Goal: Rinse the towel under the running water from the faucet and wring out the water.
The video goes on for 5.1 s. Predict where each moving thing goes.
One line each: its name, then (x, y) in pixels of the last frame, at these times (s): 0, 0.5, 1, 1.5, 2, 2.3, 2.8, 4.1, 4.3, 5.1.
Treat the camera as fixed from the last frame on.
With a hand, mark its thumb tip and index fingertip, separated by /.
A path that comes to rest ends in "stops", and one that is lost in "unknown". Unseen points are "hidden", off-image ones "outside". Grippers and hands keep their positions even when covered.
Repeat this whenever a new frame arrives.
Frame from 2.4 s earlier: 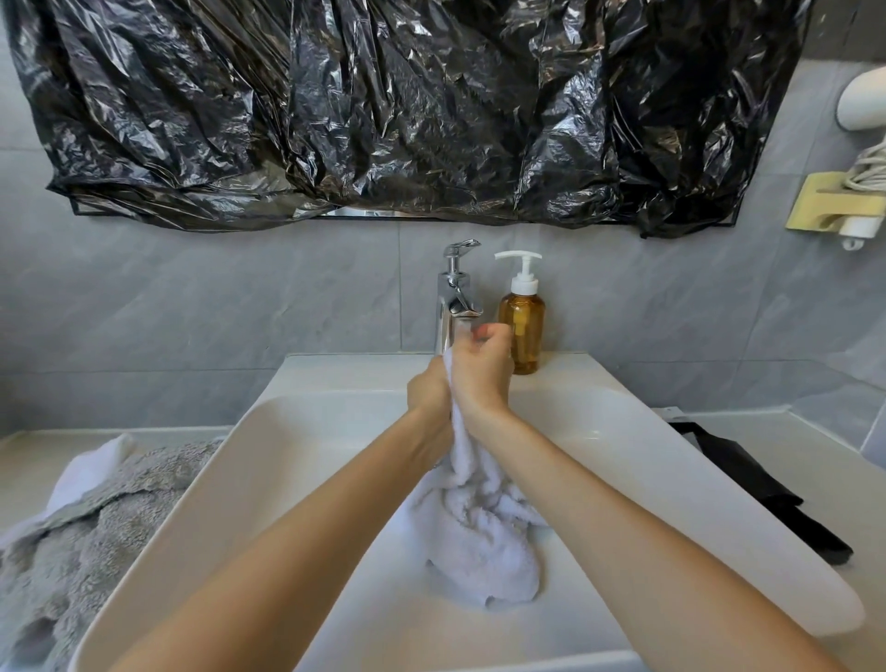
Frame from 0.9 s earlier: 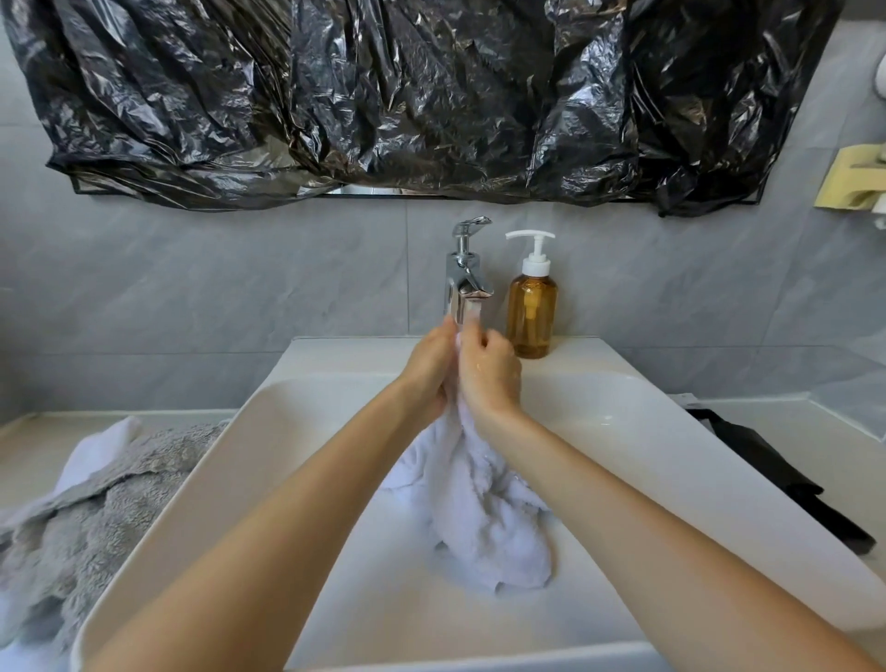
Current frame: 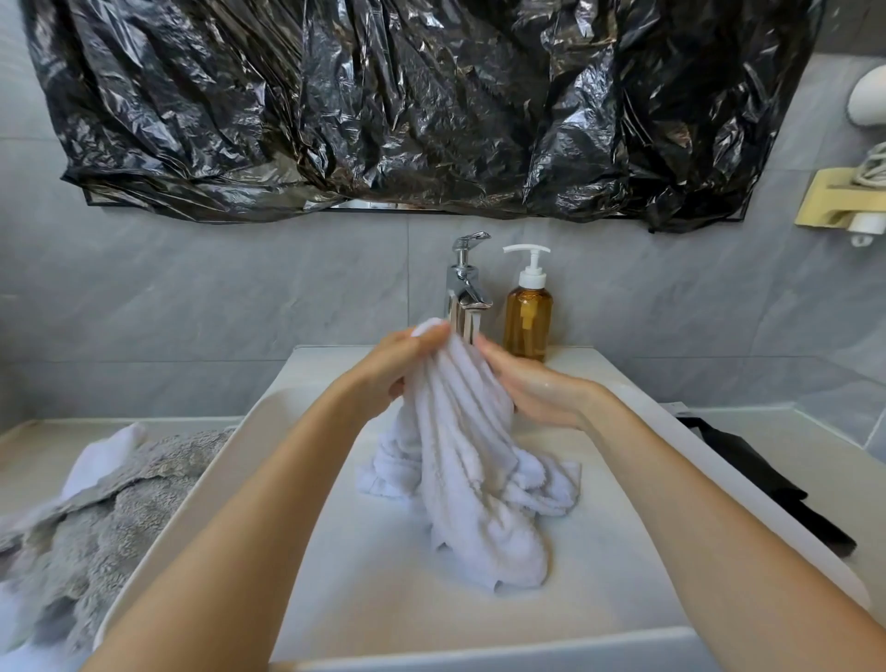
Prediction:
white towel: (467, 457) (463, 453) (464, 475) (467, 458) (435, 453) (450, 440) (458, 490) (451, 462) (452, 451) (444, 464)
left hand: (451, 325)/(458, 343) (414, 326)/(424, 350) (473, 342)/(483, 371) (500, 403)/(477, 383) (425, 343)/(426, 357) (432, 312)/(456, 356) (467, 353)/(486, 366) (469, 337)/(484, 380) (462, 379)/(417, 384) (488, 449)/(471, 351)
right hand: (469, 336)/(443, 365) (478, 323)/(469, 347) (496, 332)/(482, 351) (517, 295)/(506, 315) (464, 426)/(463, 404) (508, 348)/(497, 356) (500, 350)/(488, 360) (489, 328)/(491, 349) (487, 331)/(496, 363) (490, 343)/(493, 355)

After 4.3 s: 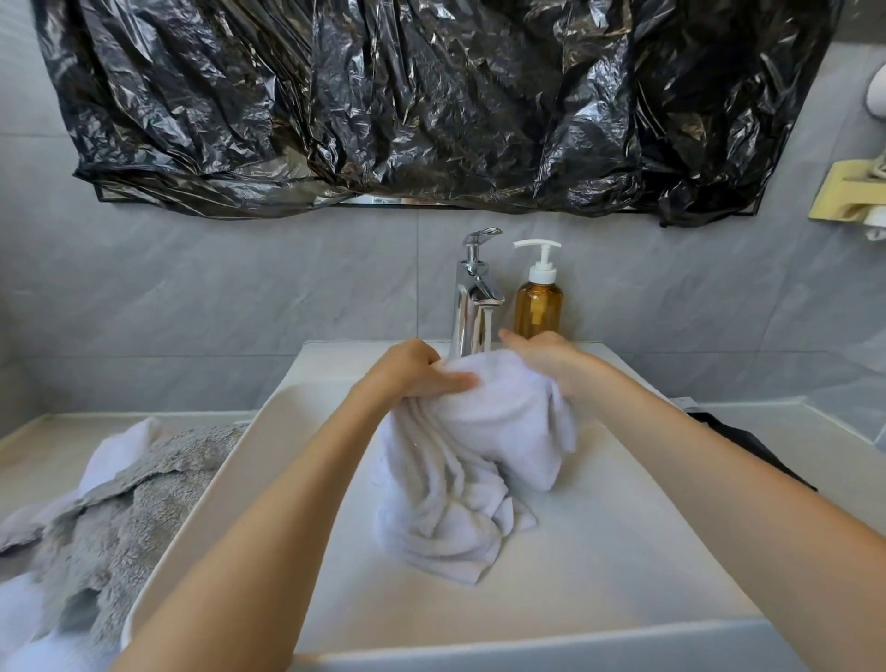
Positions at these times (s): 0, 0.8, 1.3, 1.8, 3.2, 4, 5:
white towel: (464, 446) (457, 459) (432, 439) (460, 446) (467, 427) (472, 438) (477, 448)
left hand: (473, 375)/(429, 380) (501, 445)/(482, 347) (444, 385)/(436, 373) (475, 340)/(494, 345) (425, 325)/(440, 337) (438, 317)/(453, 349) (470, 332)/(469, 368)
right hand: (498, 327)/(507, 358) (502, 339)/(505, 352) (541, 344)/(537, 343) (459, 414)/(464, 380) (476, 367)/(471, 355) (481, 338)/(470, 354) (474, 331)/(481, 337)

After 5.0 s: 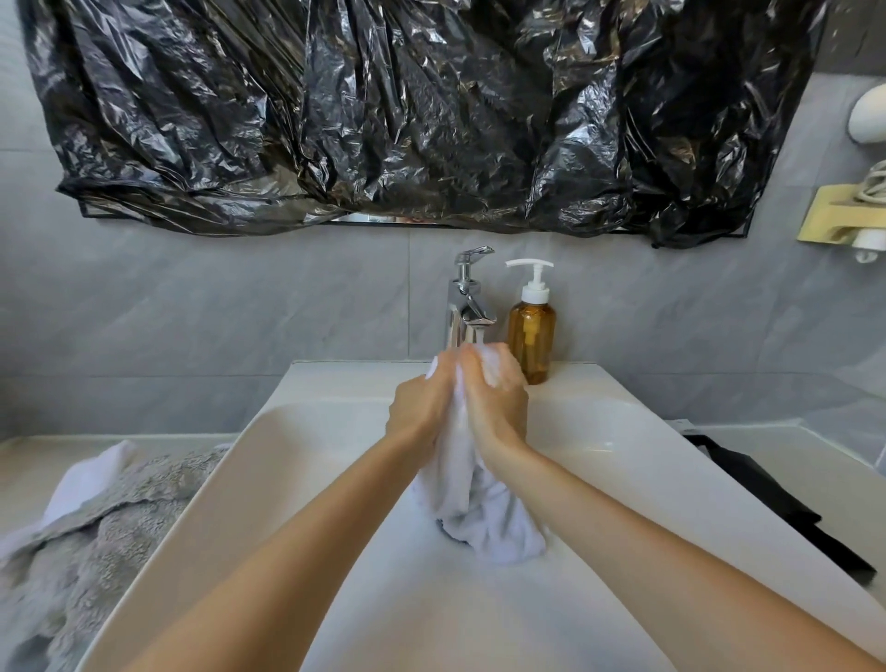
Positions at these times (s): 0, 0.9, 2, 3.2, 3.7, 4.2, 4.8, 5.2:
white towel: (468, 474) (458, 439) (459, 470) (460, 476) (472, 471) (479, 446) (469, 477) (471, 467)
left hand: (461, 352)/(460, 390) (424, 355)/(421, 375) (439, 371)/(450, 392) (448, 360)/(454, 386) (457, 356)/(456, 379) (465, 426)/(467, 405) (452, 353)/(464, 366) (461, 344)/(460, 388)
right hand: (465, 351)/(472, 358) (455, 378)/(462, 367) (474, 366)/(465, 336) (477, 355)/(462, 366) unknown

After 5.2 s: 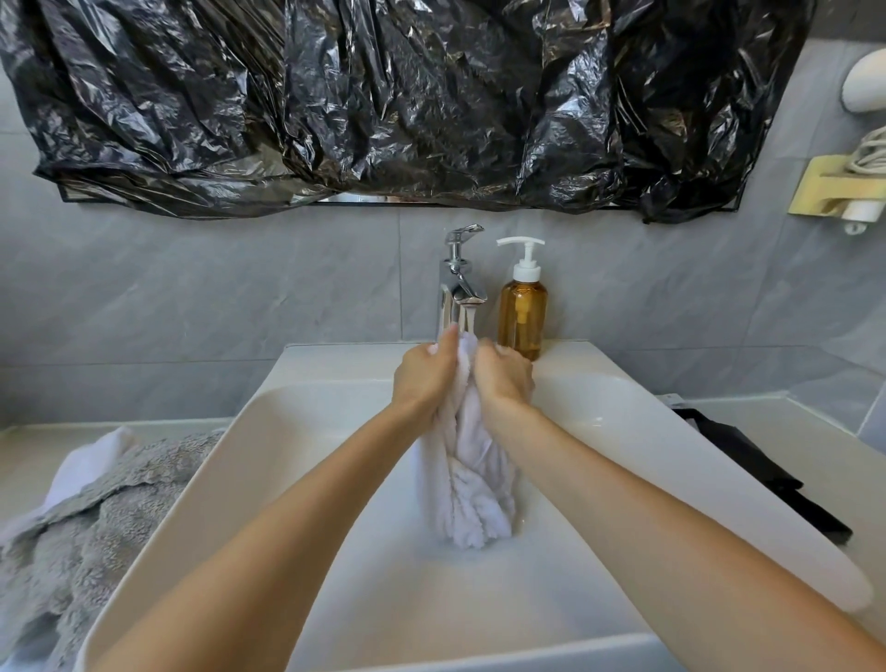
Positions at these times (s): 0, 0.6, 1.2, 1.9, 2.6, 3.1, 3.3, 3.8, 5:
white towel: (465, 443) (477, 406) (457, 428) (523, 389) (460, 387) (497, 399) (473, 393) (460, 398) (455, 406)
left hand: (453, 323)/(453, 366) (466, 355)/(464, 364) (459, 340)/(443, 336) (528, 458)/(529, 414) (447, 341)/(470, 357) (456, 341)/(463, 370) (441, 341)/(450, 375) (424, 360)/(442, 374) (425, 365)/(441, 372)
right hand: (483, 339)/(481, 349) (498, 307)/(497, 326) (459, 352)/(477, 360) (568, 313)/(552, 324) (475, 336)/(489, 354) (510, 361)/(495, 379) (463, 327)/(468, 374) (480, 370)/(476, 360) (466, 348)/(467, 363)

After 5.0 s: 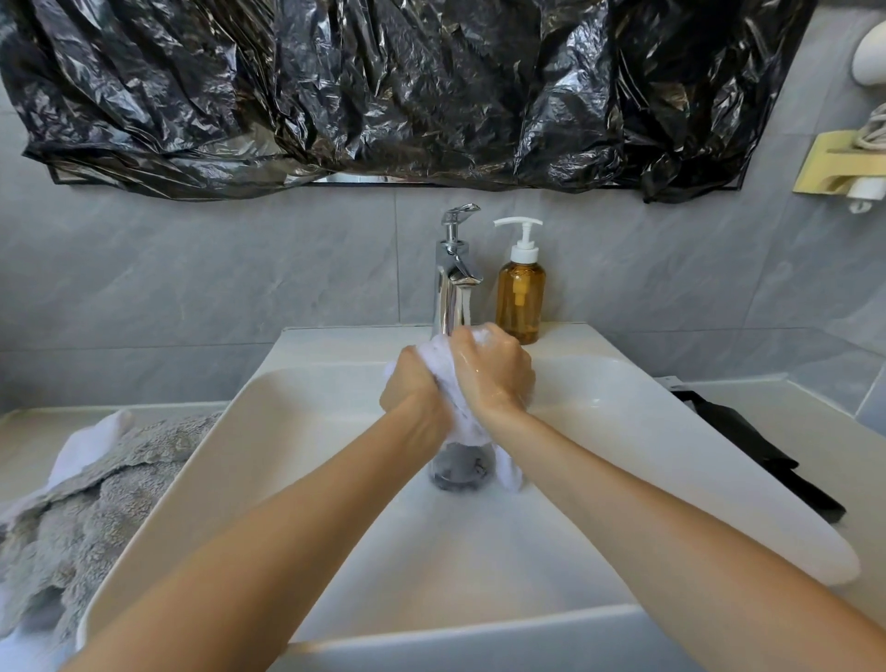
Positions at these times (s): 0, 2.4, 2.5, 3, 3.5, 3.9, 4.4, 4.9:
white towel: (451, 388) (462, 399) (467, 399) (464, 399) (436, 398) (489, 424) (477, 419) (476, 418)
left hand: (422, 348)/(438, 355) (436, 334)/(434, 343) (446, 331)/(446, 338) (476, 341)/(443, 336) (414, 320)/(405, 319) (442, 325)/(426, 330) (480, 405)/(470, 363) (441, 322)/(459, 344)
right hand: (462, 329)/(463, 345) (470, 326)/(465, 343) (478, 328)/(474, 350) (475, 326)/(472, 368) (451, 364)/(464, 369) (494, 320)/(513, 323) (483, 323)/(468, 317) (501, 321)/(486, 309)

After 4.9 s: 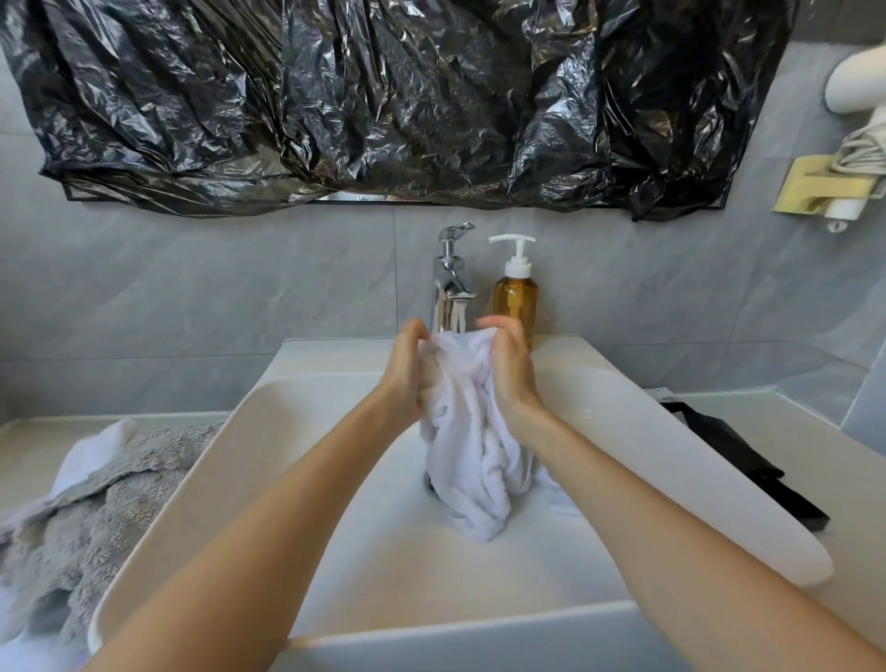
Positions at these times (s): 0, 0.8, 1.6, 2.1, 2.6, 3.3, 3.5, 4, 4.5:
white towel: (471, 427) (484, 433) (481, 408) (460, 429) (487, 419) (449, 417) (463, 424) (481, 462) (481, 466)
left hand: (437, 335)/(455, 355) (492, 352)/(475, 350) (463, 332)/(481, 373) (448, 337)/(451, 366) (481, 408)/(471, 403) (436, 349)/(447, 359) (448, 349)/(467, 365) (416, 359)/(410, 369) (423, 456)/(431, 433)
right hand: (494, 334)/(480, 322) (505, 342)/(485, 347) (510, 344)/(504, 351) (472, 333)/(461, 354) (550, 312)/(577, 326) (461, 337)/(448, 338) (466, 333)/(454, 337) (493, 383)/(509, 359) (474, 439)/(480, 439)

